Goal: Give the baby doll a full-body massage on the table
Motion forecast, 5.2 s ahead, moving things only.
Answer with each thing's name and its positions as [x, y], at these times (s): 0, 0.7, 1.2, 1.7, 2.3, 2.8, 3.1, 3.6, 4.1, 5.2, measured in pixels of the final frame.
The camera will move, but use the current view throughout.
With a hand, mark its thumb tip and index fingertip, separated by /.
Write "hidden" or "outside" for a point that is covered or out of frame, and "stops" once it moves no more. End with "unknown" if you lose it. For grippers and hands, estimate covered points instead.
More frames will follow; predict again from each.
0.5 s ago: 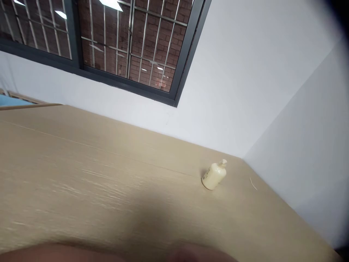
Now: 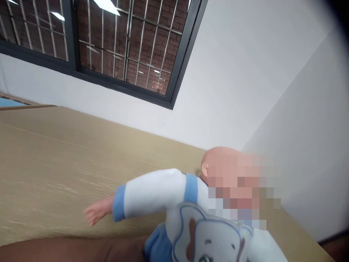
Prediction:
baby doll in blue and white outfit: [204, 244] [170, 203] [169, 205] [166, 208] [167, 212] [168, 219] [167, 216] [167, 214] [165, 212] [166, 211]
left hand: [194, 232]/[199, 226] [157, 215]/[167, 227] [163, 214]/[165, 218] [150, 220]/[133, 227] [170, 149]/[170, 150] [172, 156]/[172, 157] [171, 159]/[169, 156] [173, 160]/[170, 156] [178, 161]/[175, 159] [175, 160]/[174, 157]

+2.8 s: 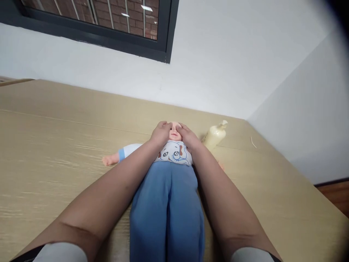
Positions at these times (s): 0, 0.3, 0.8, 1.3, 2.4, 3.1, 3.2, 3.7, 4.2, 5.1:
left hand: [171, 123]/[171, 123] [170, 126]/[168, 123] [173, 127]/[170, 123] stops

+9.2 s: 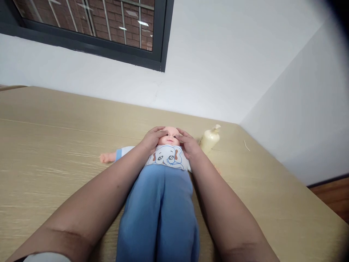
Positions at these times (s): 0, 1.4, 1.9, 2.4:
baby doll in blue and white outfit: [163, 182] [152, 188] stops
left hand: [170, 132]/[167, 128] [163, 126]/[162, 122] unknown
right hand: [175, 136]/[177, 128] [173, 131]/[174, 120] stops

